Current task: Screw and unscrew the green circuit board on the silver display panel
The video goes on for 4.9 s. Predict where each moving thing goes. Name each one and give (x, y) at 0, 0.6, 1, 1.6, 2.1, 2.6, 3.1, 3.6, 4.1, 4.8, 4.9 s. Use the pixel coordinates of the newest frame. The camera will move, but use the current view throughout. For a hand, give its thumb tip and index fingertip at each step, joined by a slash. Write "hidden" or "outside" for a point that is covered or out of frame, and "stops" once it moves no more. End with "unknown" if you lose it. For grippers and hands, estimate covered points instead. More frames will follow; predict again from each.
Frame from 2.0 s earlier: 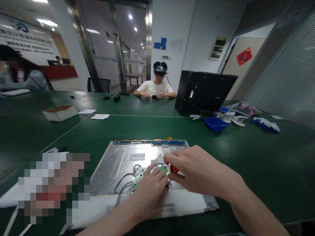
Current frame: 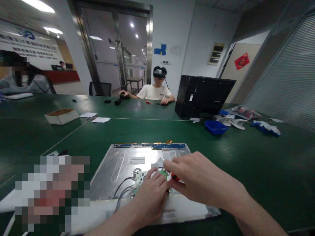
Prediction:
orange and black screwdriver: (174, 178) (175, 173) (174, 173) (175, 172) (176, 172) (176, 173) (176, 173) (175, 172) (176, 171) (174, 177) (174, 177)
right hand: (171, 178)/(172, 177) (172, 175)/(174, 172) (172, 175)/(172, 172) (173, 174)/(176, 172) (173, 175)/(176, 172) (173, 173)/(176, 171) (174, 173)/(176, 172) (172, 175)/(173, 171) (173, 173)/(173, 168) (177, 182)/(175, 177) (178, 181)/(175, 177)

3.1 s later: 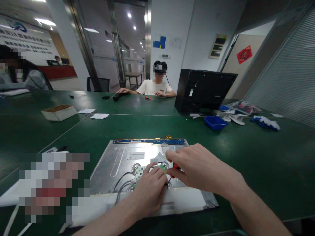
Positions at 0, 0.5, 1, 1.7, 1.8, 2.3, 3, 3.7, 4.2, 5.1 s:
orange and black screwdriver: (175, 167) (174, 167) (174, 165) (173, 171) (172, 171) (172, 172) (174, 169) (172, 175) (173, 174) (175, 171)
right hand: (173, 167)/(175, 166) (170, 169)/(172, 166) (171, 167)/(172, 162) (175, 176)/(174, 171) (177, 175)/(174, 171) (176, 176)/(173, 172) (170, 170)/(173, 168) (176, 179)/(172, 175) (176, 179)/(173, 175) (171, 174)/(172, 169)

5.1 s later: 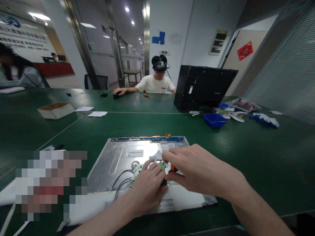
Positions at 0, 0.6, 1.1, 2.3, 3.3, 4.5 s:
orange and black screwdriver: (173, 169) (174, 170) (173, 168) (173, 167) (173, 161) (169, 167)
left hand: (167, 186)/(169, 180) (164, 183)/(167, 176) (165, 183)/(168, 176) (176, 207)/(172, 204) (165, 182)/(168, 179) (165, 180)/(167, 179)
right hand: (169, 172)/(170, 167) (178, 174)/(173, 169) (176, 170)/(173, 167) (175, 167)/(172, 165) (169, 162)/(173, 160) (161, 165)/(171, 168)

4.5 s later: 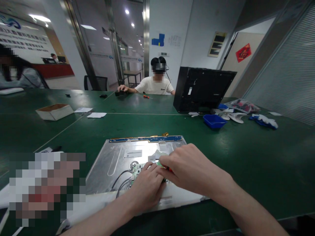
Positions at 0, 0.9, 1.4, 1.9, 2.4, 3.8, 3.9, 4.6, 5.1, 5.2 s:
orange and black screwdriver: (168, 169) (171, 168) (171, 165) stops
right hand: (160, 168)/(170, 170) (173, 171)/(170, 166) (171, 167)/(166, 162) (164, 165)/(168, 161) (161, 165)/(169, 163) (162, 171)/(170, 164) (163, 166)/(169, 163) (169, 171)/(167, 160) (168, 172)/(166, 161) (164, 169)/(167, 160)

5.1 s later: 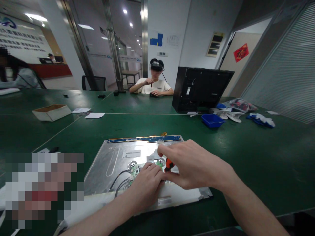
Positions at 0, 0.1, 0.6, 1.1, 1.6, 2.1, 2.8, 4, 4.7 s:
right hand: (165, 172)/(164, 161) (162, 168)/(165, 160) (168, 170)/(167, 165) (171, 174)/(168, 167) (169, 172)/(168, 162) (167, 171)/(166, 162) (169, 169)/(168, 164) (170, 170)/(168, 167) (168, 169)/(169, 168)

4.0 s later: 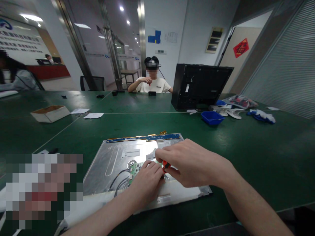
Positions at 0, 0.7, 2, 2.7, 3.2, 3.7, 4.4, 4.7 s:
orange and black screwdriver: (166, 166) (167, 165) (165, 165) (167, 164) (175, 152) (173, 152) stops
left hand: (165, 177)/(168, 174) (165, 177)/(166, 175) (164, 178)/(167, 174) (163, 180)/(166, 176) (163, 183)/(164, 168) (127, 188)/(129, 188) (128, 184)/(130, 187) (128, 185)/(130, 188)
right hand: (168, 169)/(166, 166) (166, 168)/(167, 167) (170, 167)/(166, 165) (169, 167)/(167, 164) (177, 155)/(176, 150) (173, 153)/(175, 150) stops

